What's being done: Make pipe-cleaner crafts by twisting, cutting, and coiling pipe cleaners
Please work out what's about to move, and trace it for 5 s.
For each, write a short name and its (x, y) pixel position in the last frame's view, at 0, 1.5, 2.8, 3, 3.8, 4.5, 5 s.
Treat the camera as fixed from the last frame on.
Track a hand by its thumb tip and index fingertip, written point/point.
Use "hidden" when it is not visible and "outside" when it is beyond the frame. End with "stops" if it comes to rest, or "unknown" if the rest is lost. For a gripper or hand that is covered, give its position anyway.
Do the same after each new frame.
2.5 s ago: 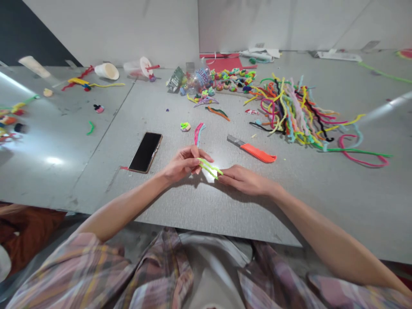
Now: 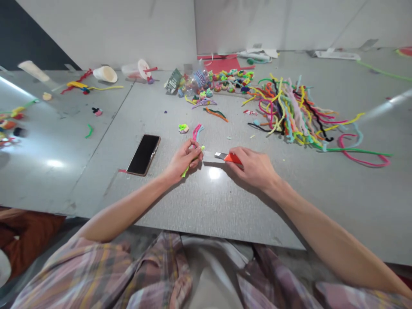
neon yellow-green pipe cleaner: (191, 163) (196, 169) (199, 162) (199, 159) (193, 159) (194, 141) (195, 133)
orange utility knife: (230, 158) (226, 163) (226, 156) (229, 154) (249, 143) (251, 140) (252, 144)
left hand: (204, 147)/(197, 150) (210, 155)/(208, 158) (208, 153)/(198, 166) (209, 151)/(199, 164) (197, 148)/(199, 158) (194, 138)/(194, 134) (196, 140)/(197, 143)
right hand: (228, 161)/(230, 157) (219, 165)/(226, 160) (221, 161)/(228, 159) (226, 157)/(232, 155) (245, 147)/(248, 143) (246, 146)/(249, 139) (281, 128)/(281, 126)

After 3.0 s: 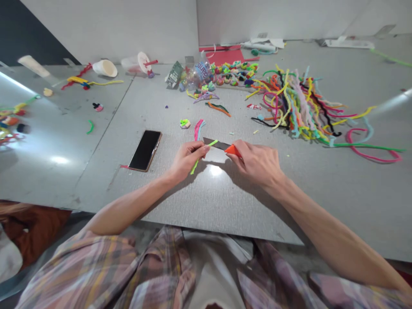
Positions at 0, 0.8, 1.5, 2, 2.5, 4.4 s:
neon yellow-green pipe cleaner: (201, 154) (193, 154) (195, 136) (197, 128) (195, 128) (194, 135)
orange utility knife: (232, 149) (251, 137) (255, 135) (255, 139) stops
pale pink pipe cleaner: (301, 94) (301, 94) (301, 94) (301, 94) (310, 101) (324, 95)
left hand: (211, 146)/(201, 159) (199, 143)/(200, 154) (196, 133)/(195, 129) (197, 135)/(199, 138) (196, 136)/(198, 139) (194, 133)/(196, 131)
right hand: (228, 152)/(234, 150) (248, 142)/(251, 138) (250, 141)/(252, 134) (286, 122)/(286, 120) (313, 115)/(301, 110) (328, 115)/(324, 106)

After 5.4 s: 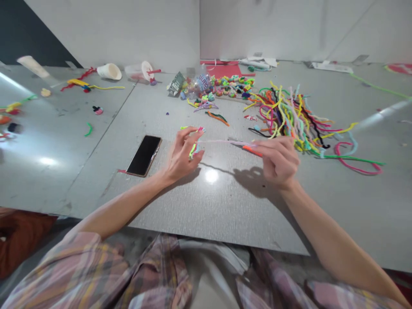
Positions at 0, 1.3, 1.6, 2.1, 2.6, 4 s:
pale pink pipe cleaner: (232, 142) (196, 164) (198, 166) (200, 168) (200, 164) (210, 150)
left hand: (202, 151)/(202, 135) (194, 131)/(193, 153) (196, 133)/(196, 153) (201, 135)/(200, 153) (202, 136)/(201, 153) (207, 142)/(218, 146)
right hand: (259, 154)/(247, 151) (206, 187)/(197, 185) (207, 189)/(195, 181) (205, 191)/(193, 184) (204, 191)/(190, 188) (212, 181)/(203, 176)

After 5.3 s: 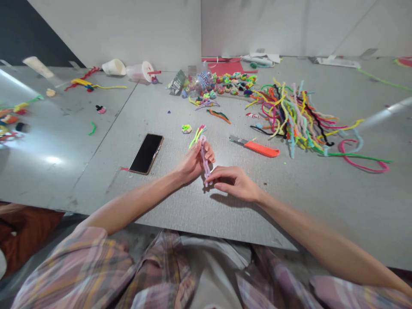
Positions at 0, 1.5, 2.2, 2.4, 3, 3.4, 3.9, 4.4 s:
orange utility knife: (255, 147) (255, 147) (255, 147) (255, 147) (255, 147) (255, 147) (248, 149) (235, 158)
pale pink pipe cleaner: (205, 161) (204, 162) (205, 163) (204, 164) (205, 161) (203, 143) (208, 146) (209, 148)
left hand: (202, 134)/(205, 152) (207, 137)/(204, 150) (207, 139)/(205, 150) (207, 138)/(205, 150) (204, 136)/(202, 152) (204, 138)/(203, 154) (211, 146)/(207, 156) (210, 149)/(207, 159)
right hand: (212, 186)/(205, 184) (213, 187)/(204, 185) (210, 184)/(207, 184) (211, 183)/(204, 176) (213, 176)/(209, 167) (218, 171)/(219, 168) (244, 149)/(243, 147) (231, 160)/(230, 154)

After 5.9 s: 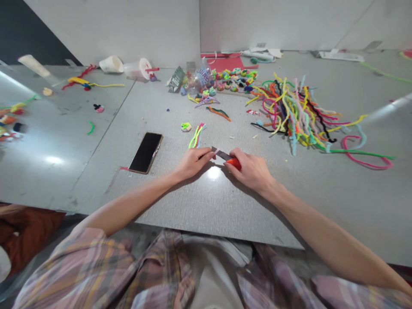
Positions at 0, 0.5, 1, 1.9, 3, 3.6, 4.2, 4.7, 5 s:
orange utility knife: (234, 161) (231, 170) (231, 174) (231, 167) (232, 168) (307, 128) (249, 147) stops
pale pink pipe cleaner: (215, 153) (220, 168) (222, 173) (220, 165) (224, 166) (180, 116) (188, 129) (197, 127) (198, 124)
left hand: (214, 153)/(214, 161) (218, 168)/(215, 172) (215, 170)/(212, 177) (213, 162)/(209, 168) (216, 165)/(212, 171) (180, 125)/(182, 135) (189, 124)/(194, 115) (202, 146)/(200, 132) (197, 146)/(200, 135)
right hand: (226, 163)/(230, 160) (224, 171)/(221, 172) (225, 175)/(225, 178) (219, 168)/(226, 176) (219, 171)/(229, 178) (284, 124)/(277, 139) (248, 151)/(245, 142) stops

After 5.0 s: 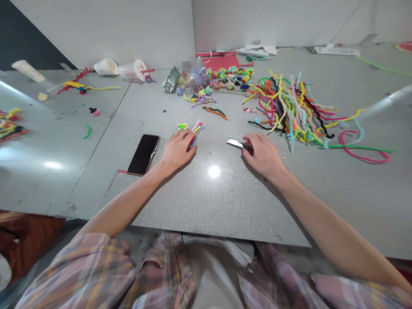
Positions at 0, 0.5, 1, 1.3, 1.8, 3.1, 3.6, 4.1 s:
orange utility knife: (248, 146) (256, 151) stops
left hand: (194, 146)/(197, 135) (196, 144)/(194, 130) (198, 147)/(200, 141) (196, 146)/(199, 141) (197, 146)/(200, 140) (196, 147)/(199, 141) (195, 143)/(194, 123) (195, 142)/(192, 122)
right hand: (244, 150)/(241, 141) (296, 127)/(294, 126) (293, 131)/(287, 124) (306, 127)/(299, 122) (295, 126)/(299, 116) (287, 128)/(287, 129) (283, 130)/(285, 124) unknown

